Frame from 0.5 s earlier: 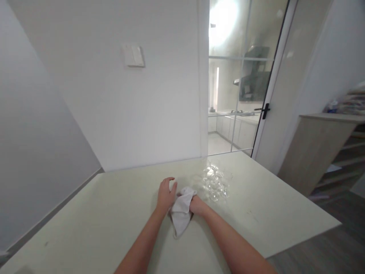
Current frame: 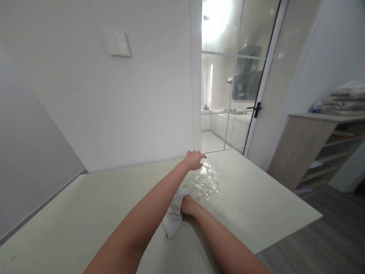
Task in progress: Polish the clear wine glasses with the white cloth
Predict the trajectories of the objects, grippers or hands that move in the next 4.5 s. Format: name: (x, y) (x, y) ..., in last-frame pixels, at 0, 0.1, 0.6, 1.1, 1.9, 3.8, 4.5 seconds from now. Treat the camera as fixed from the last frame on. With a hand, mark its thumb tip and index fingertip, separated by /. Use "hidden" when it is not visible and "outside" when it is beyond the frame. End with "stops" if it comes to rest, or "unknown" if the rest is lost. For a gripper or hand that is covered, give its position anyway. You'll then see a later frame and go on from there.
white cloth: (173, 214) (174, 213) (173, 210) (169, 217) (172, 216) hidden (163, 243)
clear wine glass: hidden hidden hidden (211, 186) (211, 186) (158, 197) (151, 203)
clear wine glass: hidden hidden hidden (219, 181) (219, 181) (171, 186) (157, 188)
clear wine glass: (201, 174) (201, 174) (196, 173) (147, 181) (139, 190) hidden hidden
clear wine glass: (197, 179) (198, 179) (190, 176) (140, 188) (130, 199) (128, 203) (128, 203)
left hand: (202, 164)/(206, 158) (202, 166)/(207, 159) (191, 164)/(192, 162) (142, 174)/(141, 174) (130, 188)/(131, 185) (163, 183)/(164, 186) (150, 191)/(151, 189)
right hand: (171, 201)/(166, 199) (170, 201)/(165, 198) (170, 201)/(165, 200) (168, 212)/(163, 211) (168, 209)/(164, 208) unknown

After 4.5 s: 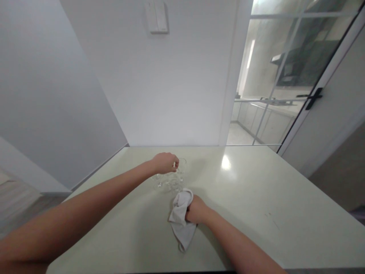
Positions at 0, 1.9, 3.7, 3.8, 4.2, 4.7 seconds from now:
white cloth: (181, 218) (191, 221) (191, 214) stops
left hand: (174, 171)/(175, 169) (200, 209)/(203, 200) (193, 190)/(195, 179) (191, 186)/(194, 177) (192, 188)/(194, 178) (193, 188)/(194, 178)
right hand: (180, 214)/(175, 210) (188, 206)/(183, 206) (183, 199)/(175, 195) stops

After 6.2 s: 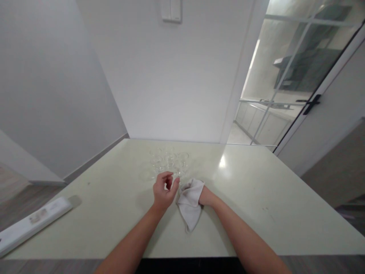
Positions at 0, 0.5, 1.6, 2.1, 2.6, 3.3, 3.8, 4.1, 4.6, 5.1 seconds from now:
white cloth: hidden (197, 191) hidden (201, 190) (200, 193) (198, 196) (198, 188) (198, 183) (200, 196) (201, 195)
clear wine glass: (175, 170) (175, 170) (190, 183) (192, 181) (192, 178) (188, 184) (191, 185) (189, 177) (196, 190) (196, 190)
left hand: (178, 180)/(174, 175) (183, 175)/(172, 170) (190, 192)/(193, 177) (187, 184)/(185, 185) (183, 178)/(182, 177) (177, 172)/(177, 183) (180, 178)/(180, 184) (173, 169)/(175, 178) (181, 176)/(181, 185) (181, 178)/(181, 186)

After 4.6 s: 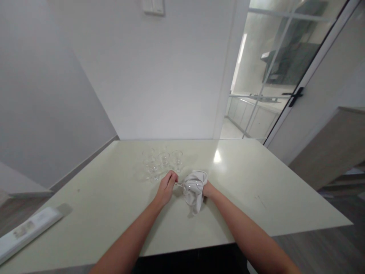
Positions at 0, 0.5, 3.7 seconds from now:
clear wine glass: (192, 186) (191, 186) (193, 175)
left hand: (176, 174)/(177, 182) (176, 176)/(177, 183) (181, 178)/(180, 174)

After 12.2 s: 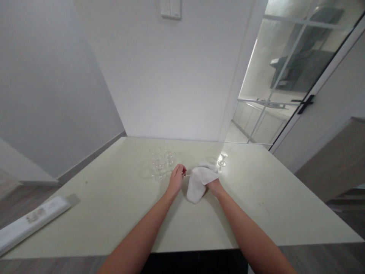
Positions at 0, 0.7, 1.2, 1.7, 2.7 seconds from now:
clear wine glass: (194, 175) (199, 181) stops
right hand: (200, 172)/(199, 168) (196, 180)/(194, 179) (196, 181)/(197, 181) (196, 183)/(195, 183) (197, 176)/(195, 181)

